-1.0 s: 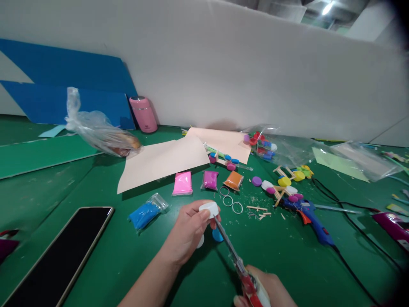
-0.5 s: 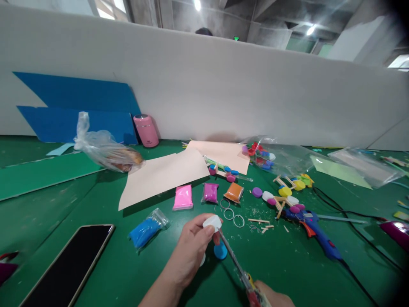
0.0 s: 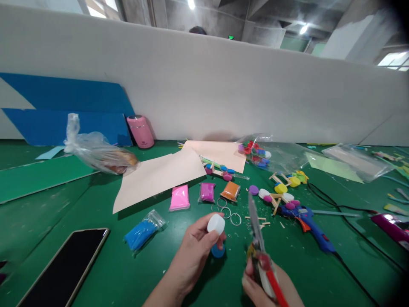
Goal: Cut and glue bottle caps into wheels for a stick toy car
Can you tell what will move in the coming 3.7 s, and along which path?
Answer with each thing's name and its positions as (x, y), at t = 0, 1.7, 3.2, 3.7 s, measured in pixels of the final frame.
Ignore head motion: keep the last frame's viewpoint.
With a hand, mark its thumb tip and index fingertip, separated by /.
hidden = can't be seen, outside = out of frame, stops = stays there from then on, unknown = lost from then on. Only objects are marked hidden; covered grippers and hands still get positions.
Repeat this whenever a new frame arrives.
white bottle cap: (216, 224) (228, 233) (210, 219) (207, 220)
scissors with red and yellow handles: (263, 256) (269, 232) (253, 262) (248, 270)
left hand: (215, 227)/(220, 214) (226, 239)/(225, 221) (212, 225)/(207, 209) (209, 226)/(204, 208)
right hand: (234, 268)/(241, 264) (234, 232)/(241, 224) (244, 284)/(250, 270) (243, 293)/(246, 274)

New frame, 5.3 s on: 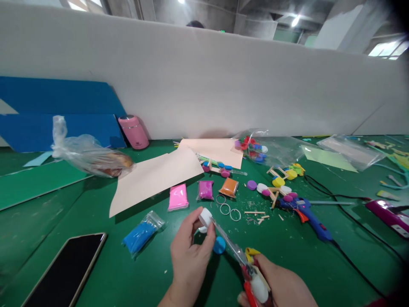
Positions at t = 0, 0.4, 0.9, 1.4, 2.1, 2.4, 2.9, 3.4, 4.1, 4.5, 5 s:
white bottle cap: (206, 217) (207, 215) (207, 215) (208, 217) (212, 215) (213, 215) (212, 215) (213, 216) (213, 217) stops
scissors with red and yellow handles: hidden (247, 258) (247, 259) (249, 260) (253, 258) (253, 259) (253, 260) (254, 264) stops
left hand: (208, 222)/(199, 208) (209, 222)/(201, 207) (209, 223)/(201, 208) (209, 225)/(202, 209) (211, 217)/(211, 205) stops

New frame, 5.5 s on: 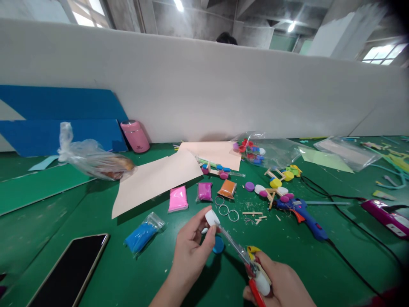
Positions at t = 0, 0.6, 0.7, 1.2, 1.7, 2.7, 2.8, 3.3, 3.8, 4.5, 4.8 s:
right hand: (246, 288)/(251, 278) (247, 289)/(250, 276) (247, 289)/(250, 277) (248, 285)/(251, 273) (246, 283)/(252, 275) (246, 284)/(251, 276) (247, 284)/(250, 277) (248, 283)/(250, 273) stops

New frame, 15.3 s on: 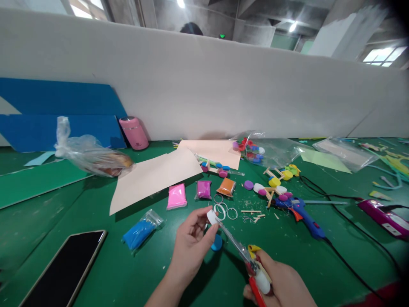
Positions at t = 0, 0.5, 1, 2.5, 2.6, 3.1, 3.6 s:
scissors with red and yellow handles: (251, 265) (252, 264) (251, 264) (251, 265) (251, 264) (257, 253) (254, 260)
right hand: (246, 283)/(250, 274) (246, 282)/(252, 273) (245, 281)/(251, 272) (244, 280)/(248, 273) (244, 280)/(248, 272) (248, 268)/(254, 263) (248, 281)/(253, 266)

